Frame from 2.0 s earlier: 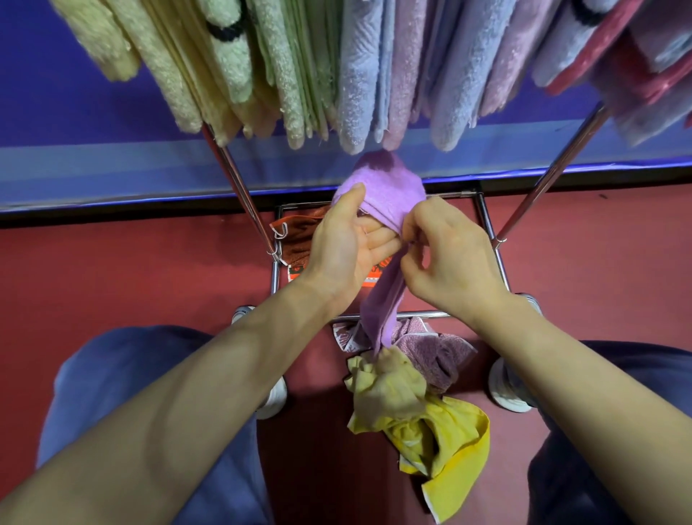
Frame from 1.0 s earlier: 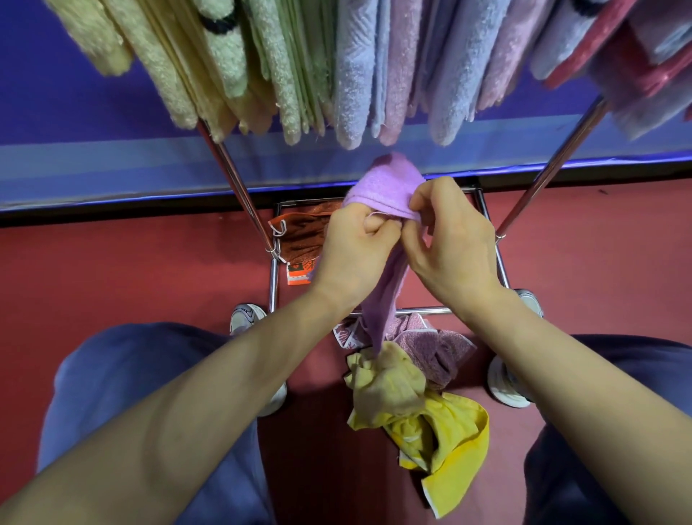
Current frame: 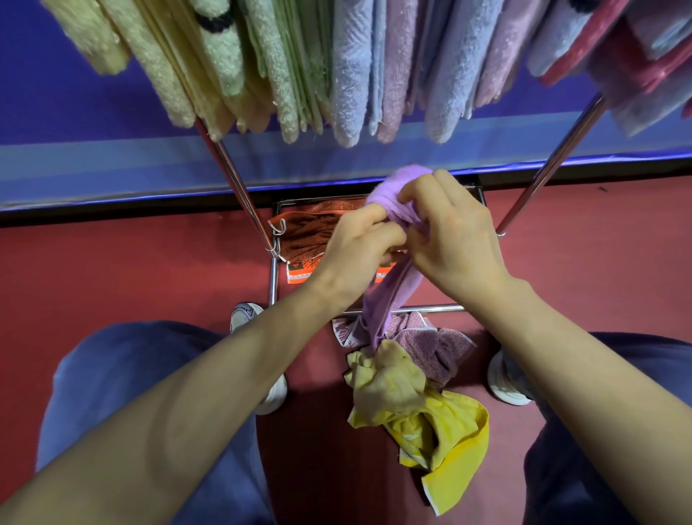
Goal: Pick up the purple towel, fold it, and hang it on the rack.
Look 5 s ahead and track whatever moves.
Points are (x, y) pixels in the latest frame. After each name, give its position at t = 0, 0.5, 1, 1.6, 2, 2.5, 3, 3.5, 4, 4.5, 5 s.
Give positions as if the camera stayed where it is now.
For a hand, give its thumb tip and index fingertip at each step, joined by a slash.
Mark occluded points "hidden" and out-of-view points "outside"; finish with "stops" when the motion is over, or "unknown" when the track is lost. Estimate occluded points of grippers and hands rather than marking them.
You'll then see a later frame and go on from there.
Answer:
purple towel: (391, 198) (387, 180) (382, 190) (392, 213) (378, 188) (364, 182) (400, 188) (402, 226) (394, 222) (396, 225) (389, 215)
left hand: (401, 240)/(396, 242) (397, 202)/(391, 215) (370, 196)/(378, 190) (368, 192)/(367, 186) (388, 212)/(375, 191) (393, 208)/(372, 191) (373, 249)/(377, 228) (399, 239)/(387, 216) (373, 221)/(370, 211) (389, 236)/(377, 213) (371, 224)/(366, 201)
right hand: (417, 226)/(409, 204) (419, 235)/(421, 209) (399, 206)/(394, 200) (406, 202)/(388, 204) (432, 203)/(440, 189) (389, 232)/(412, 225) (440, 195)/(433, 167) (409, 218)/(398, 205) (393, 229)/(398, 196) (392, 234)/(392, 196) (401, 231)/(398, 192)

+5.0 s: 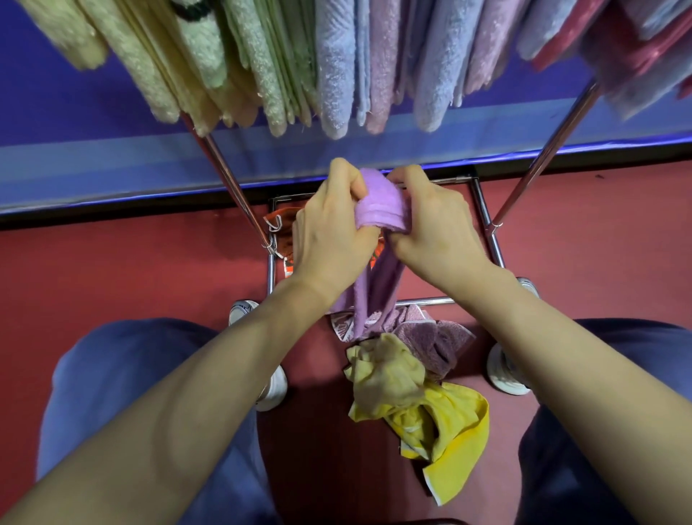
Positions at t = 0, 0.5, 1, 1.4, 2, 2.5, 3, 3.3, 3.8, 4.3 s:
purple towel: (382, 208) (380, 208) (366, 201) (367, 201) (383, 207) (369, 214) (372, 220) (374, 222) (371, 220) (378, 256)
left hand: (364, 218)/(357, 194) (349, 214)/(355, 193) (343, 188)/(343, 176) (347, 194)/(347, 181) (357, 218)/(362, 191) (357, 210)/(352, 201) (351, 223)/(357, 209) (357, 222)/(358, 214) (368, 213)/(357, 211) (362, 227)/(359, 217)
right hand: (395, 224)/(390, 184) (401, 241)/(412, 222) (397, 256)/(399, 250) (382, 247)/(390, 242) (396, 205)/(411, 196) (386, 222)/(394, 218) (377, 225)/(385, 204) (403, 222)/(388, 199) (378, 228)/(376, 197) (381, 206)/(381, 207)

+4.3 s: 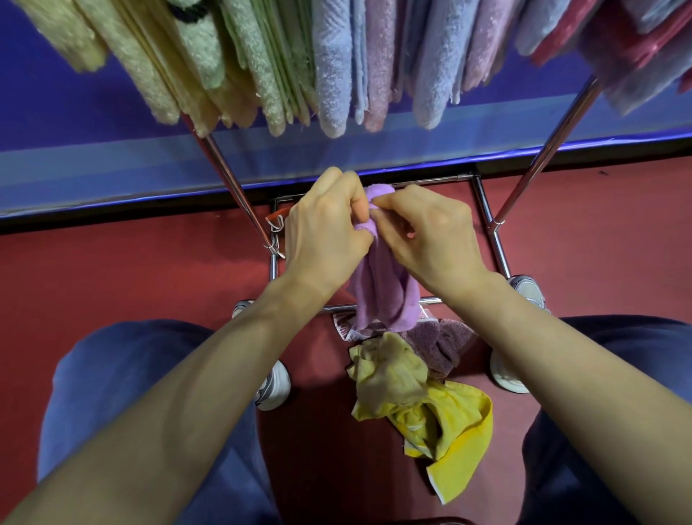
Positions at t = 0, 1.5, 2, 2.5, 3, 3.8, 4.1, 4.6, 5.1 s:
purple towel: (378, 254) (364, 235) (363, 229) (388, 223) (615, 86) hidden hidden hidden hidden
left hand: (363, 226)/(359, 216) (345, 224)/(346, 207) (338, 222)/(343, 203) (357, 218)/(373, 208) (585, 66)/outside unknown
right hand: (381, 205)/(381, 205) (382, 223)/(383, 221) (371, 246)/(387, 249) (385, 216)/(407, 197) (559, 52)/outside unknown

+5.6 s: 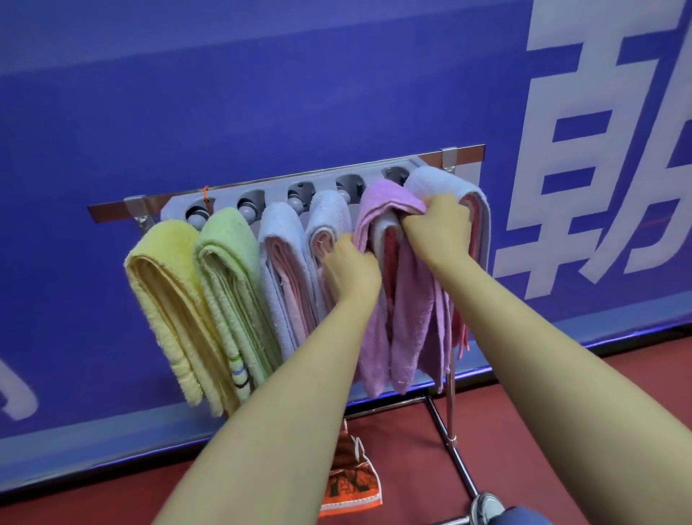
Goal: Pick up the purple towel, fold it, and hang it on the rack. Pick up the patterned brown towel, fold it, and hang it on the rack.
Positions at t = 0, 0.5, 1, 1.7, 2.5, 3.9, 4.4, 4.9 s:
purple towel: (387, 198) (369, 233) (361, 237) (371, 236) (363, 228) outside stops
left hand: (359, 254)/(361, 248) (345, 274)/(347, 251) (352, 285)/(357, 275) (341, 308)/(340, 296) (362, 330)/(366, 321) outside outside outside
right hand: (416, 216)/(422, 227) (425, 249)/(420, 229) (417, 266)/(412, 267) (418, 292)/(425, 290) (366, 333)/(378, 346) outside outside outside

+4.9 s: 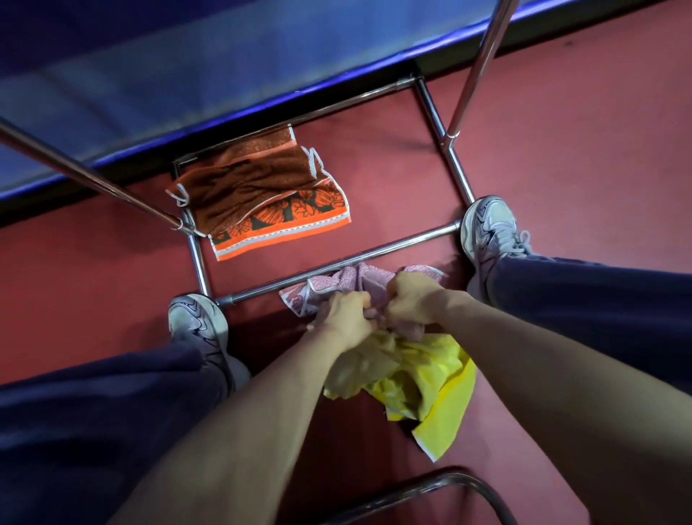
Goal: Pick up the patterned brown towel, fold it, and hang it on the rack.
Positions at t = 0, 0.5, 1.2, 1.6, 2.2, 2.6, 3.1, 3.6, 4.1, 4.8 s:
patterned pinkish-brown towel: (373, 286) (395, 318) (326, 366) (426, 492) (330, 489) (415, 395) hidden (284, 397) (304, 404) (294, 301)
left hand: (378, 320)/(362, 320) (334, 290)/(317, 290) outside unknown
right hand: (383, 311)/(395, 313) (436, 205)/(477, 221) unknown

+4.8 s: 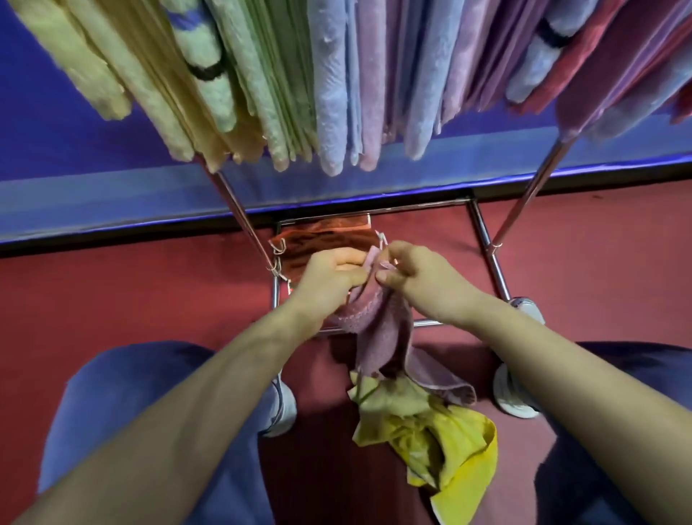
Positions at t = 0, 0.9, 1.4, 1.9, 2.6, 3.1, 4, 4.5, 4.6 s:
patterned pinkish-brown towel: (384, 325) (393, 318) (402, 311) (401, 307) (397, 313) (395, 311) (380, 332) (382, 333) (384, 337)
left hand: (361, 282)/(376, 267) (360, 307)/(364, 299) (369, 311)/(374, 312) (355, 304)/(371, 299) (373, 289)/(374, 280) (385, 264)/(365, 287) (350, 261)/(369, 255) stops
right hand: (377, 274)/(383, 278) (390, 257)/(403, 249) (414, 233)/(430, 228) (418, 234)/(433, 228) (395, 256)/(408, 249) (399, 245)/(413, 240) (373, 298)/(381, 284) (381, 302)/(384, 289) (369, 311)/(381, 294)

